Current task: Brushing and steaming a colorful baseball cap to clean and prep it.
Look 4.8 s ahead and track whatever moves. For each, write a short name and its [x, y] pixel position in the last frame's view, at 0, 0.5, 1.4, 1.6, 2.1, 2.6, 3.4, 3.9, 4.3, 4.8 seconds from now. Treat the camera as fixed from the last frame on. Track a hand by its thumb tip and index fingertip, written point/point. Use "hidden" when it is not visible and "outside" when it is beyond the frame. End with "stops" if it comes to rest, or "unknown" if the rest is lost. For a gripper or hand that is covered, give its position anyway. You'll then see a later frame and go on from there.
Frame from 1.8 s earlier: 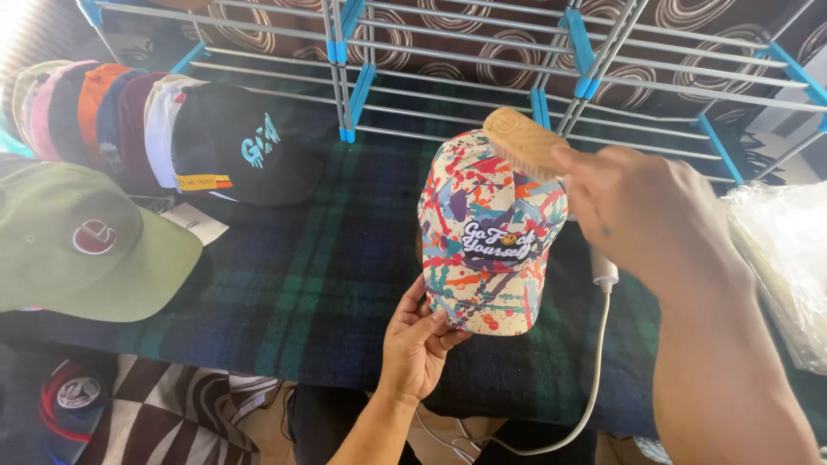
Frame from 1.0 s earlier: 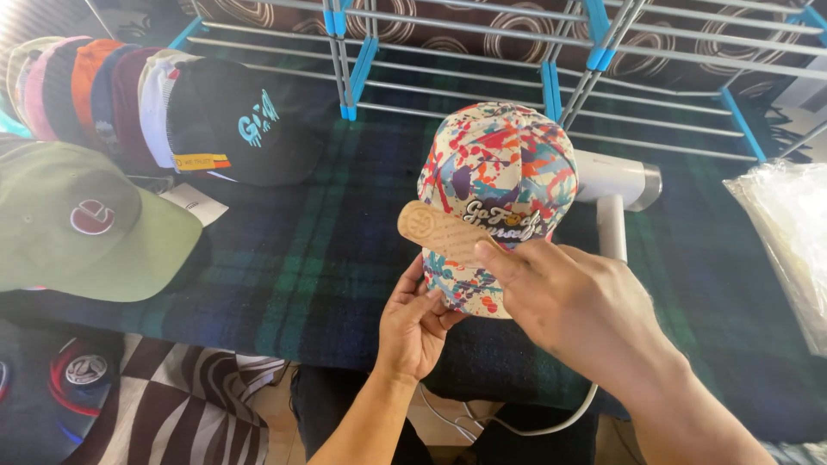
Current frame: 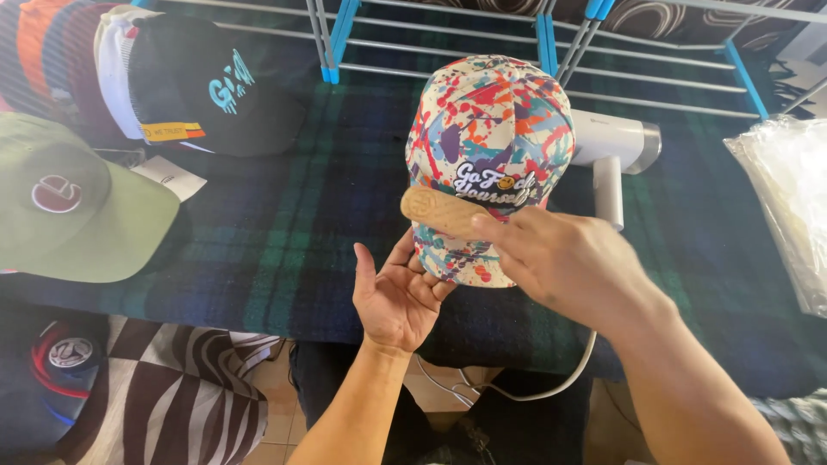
wooden cleaning brush: [447, 213] [466, 243] [506, 259] [590, 233] [546, 242] [602, 234] [568, 210] [574, 170] [584, 127] [581, 104]
left hand: [359, 245]/[424, 227] [366, 245]/[420, 229] [418, 255]/[424, 236] stops
right hand: [508, 253]/[478, 222] [526, 280]/[498, 252] [532, 316]/[530, 287] [594, 291]/[600, 264] [576, 301]/[574, 270] [621, 289]/[620, 261] [564, 258]/[570, 240] [581, 201]/[578, 188] [597, 159]/[589, 156] [624, 144]/[610, 123]

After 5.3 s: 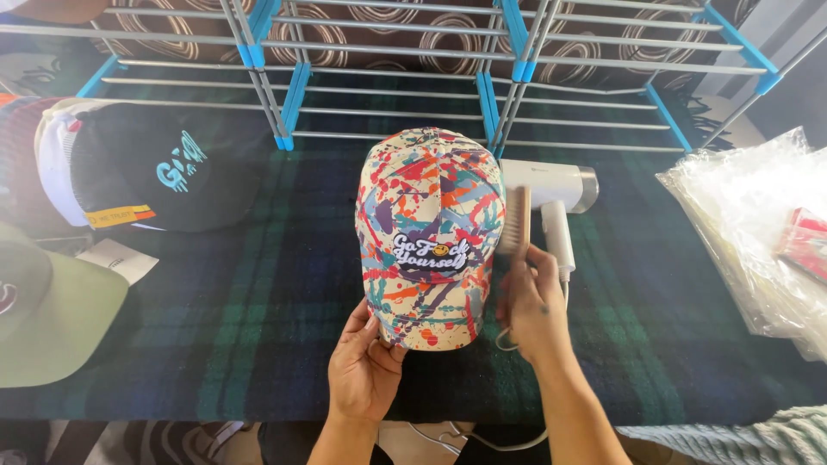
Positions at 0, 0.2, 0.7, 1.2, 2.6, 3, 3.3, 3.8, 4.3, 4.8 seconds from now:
wooden cleaning brush: [518, 223] [558, 169] [506, 153] [505, 132] [457, 135] [455, 127] [504, 111] [516, 163] [460, 181] [446, 94]
left hand: [371, 318]/[374, 295] [372, 319]/[375, 296] [373, 319]/[377, 295] [372, 319]/[376, 296] [371, 318]/[376, 294] [370, 318]/[374, 295] [369, 318]/[373, 296] [371, 319]/[372, 294] [443, 310]/[413, 224] [419, 111]/[421, 98]
right hand: [520, 254]/[519, 246] [576, 224]/[574, 195] [575, 174]/[529, 159] [531, 152]/[514, 149] [482, 138]/[474, 138] [485, 137]/[478, 140] [540, 129]/[523, 125] [543, 198]/[534, 182] [479, 278]/[500, 253] [412, 278]/[417, 247]

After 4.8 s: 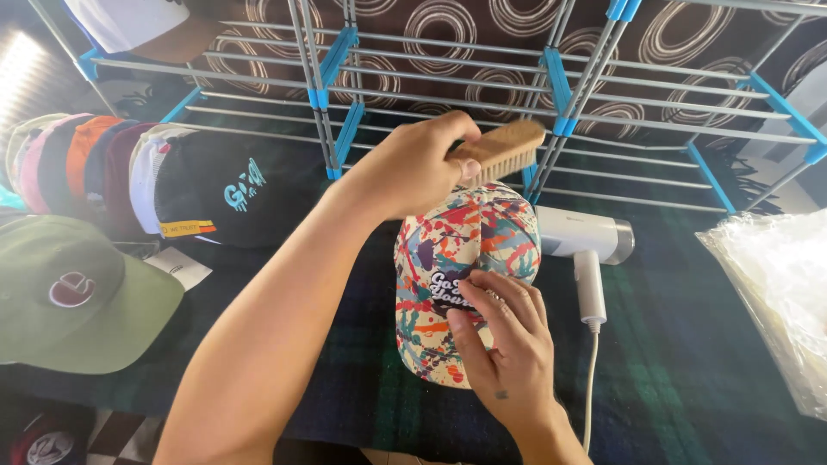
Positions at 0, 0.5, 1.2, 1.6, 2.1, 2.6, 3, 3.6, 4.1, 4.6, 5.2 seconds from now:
wooden cleaning brush: [499, 150] [469, 159] [440, 168] [453, 148] [387, 227] [391, 206] [396, 220] [387, 246] [397, 197] [425, 178] [449, 168]
left hand: [474, 163]/[475, 151] [437, 183]/[424, 193] [417, 167]/[421, 177] [417, 159]/[432, 142] [367, 224]/[377, 223] [371, 229]/[370, 209] [382, 257]/[381, 236] [377, 270]/[382, 259] [377, 212]/[382, 198] [394, 193]/[401, 174] [421, 171]/[430, 172]
right hand: [455, 315]/[462, 286] [487, 327]/[487, 308] [492, 327]/[495, 310] [496, 331]/[499, 315] [488, 335]/[494, 317] [488, 340]/[493, 322] [488, 340]/[495, 322] [490, 341]/[500, 322] [502, 349]/[521, 319] [511, 331]/[538, 295] [528, 192]/[508, 175]

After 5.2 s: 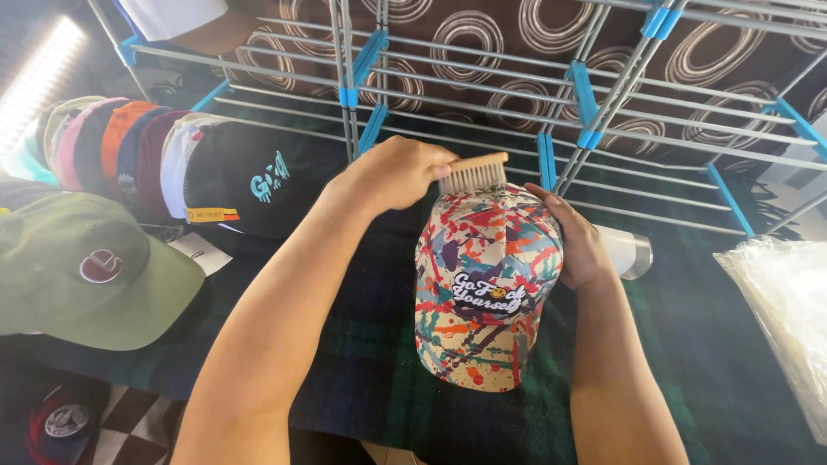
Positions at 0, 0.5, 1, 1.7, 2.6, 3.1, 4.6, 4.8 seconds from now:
wooden cleaning brush: [473, 172] [519, 185] [449, 179] [500, 162] [443, 179] [460, 182] [415, 236] [394, 249]
left hand: [445, 172]/[453, 175] [491, 186]/[497, 188] [421, 176]/[425, 186] [462, 168]/[468, 170] [414, 187]/[427, 181] [422, 214]/[437, 187] [396, 278]/[391, 247] [375, 283]/[371, 259]
right hand: [550, 200]/[529, 183] [556, 198]/[542, 188] [561, 195]/[550, 188] [569, 203]/[544, 202] [563, 235]/[554, 229] [572, 249]/[560, 230] [572, 244]/[549, 225] [571, 246]/[551, 222]

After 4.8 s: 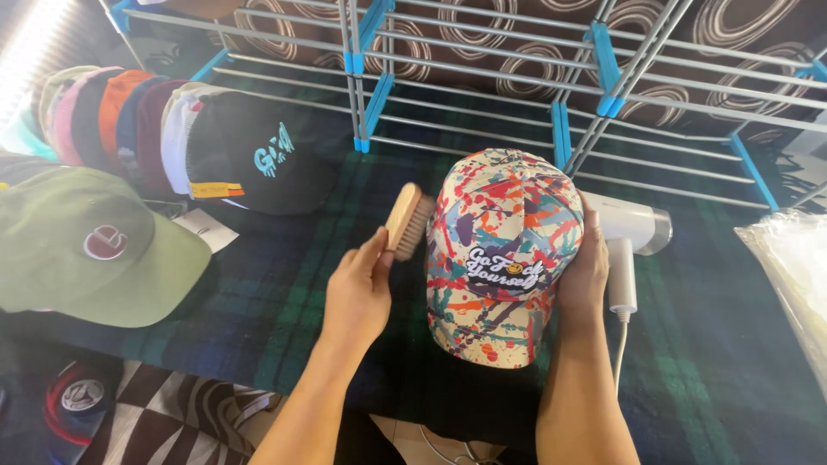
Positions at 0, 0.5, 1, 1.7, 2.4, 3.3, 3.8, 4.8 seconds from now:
wooden cleaning brush: [407, 221] [432, 182] [463, 270] [433, 273] [552, 175] [544, 199] [549, 139] [613, 193]
left hand: [388, 256]/[383, 231] [400, 218]/[406, 188] [423, 304]/[433, 276] [414, 323]/[396, 278] [440, 350]/[405, 319] [454, 337]/[434, 307] stops
right hand: [595, 215]/[572, 190] [599, 220]/[574, 194] [597, 211]/[571, 195] [654, 218]/[627, 228] [589, 213]/[583, 155] [582, 248]/[576, 188] [580, 154]/[565, 122] [636, 208]/[613, 198]

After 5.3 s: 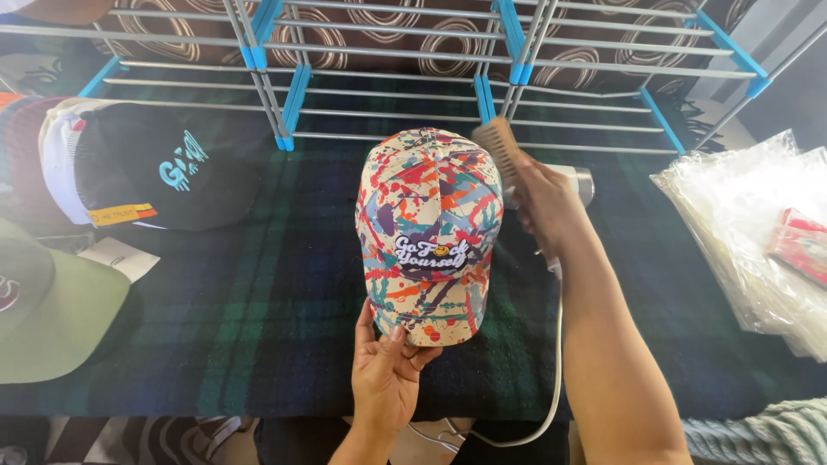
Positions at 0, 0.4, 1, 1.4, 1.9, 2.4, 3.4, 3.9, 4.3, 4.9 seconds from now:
wooden cleaning brush: [501, 152] [509, 132] [431, 253] [385, 295] [361, 288] [382, 295] [388, 281] [517, 291] [369, 277] [459, 301]
left hand: [395, 330]/[372, 299] [395, 330]/[374, 300] [394, 327]/[373, 295] [397, 330]/[376, 297] [382, 327]/[378, 295] [311, 343]/[371, 309] [329, 333]/[378, 302] [335, 331]/[379, 300] [330, 333]/[373, 308] [383, 328]/[378, 300]
right hand: [523, 158]/[502, 170] [535, 163]/[539, 129] [454, 279]/[452, 258] [412, 317]/[382, 285] [407, 302]/[382, 287] [408, 327]/[389, 290] [423, 296]/[413, 288] [553, 324]/[539, 289] [391, 301]/[379, 269] [482, 338]/[480, 297]

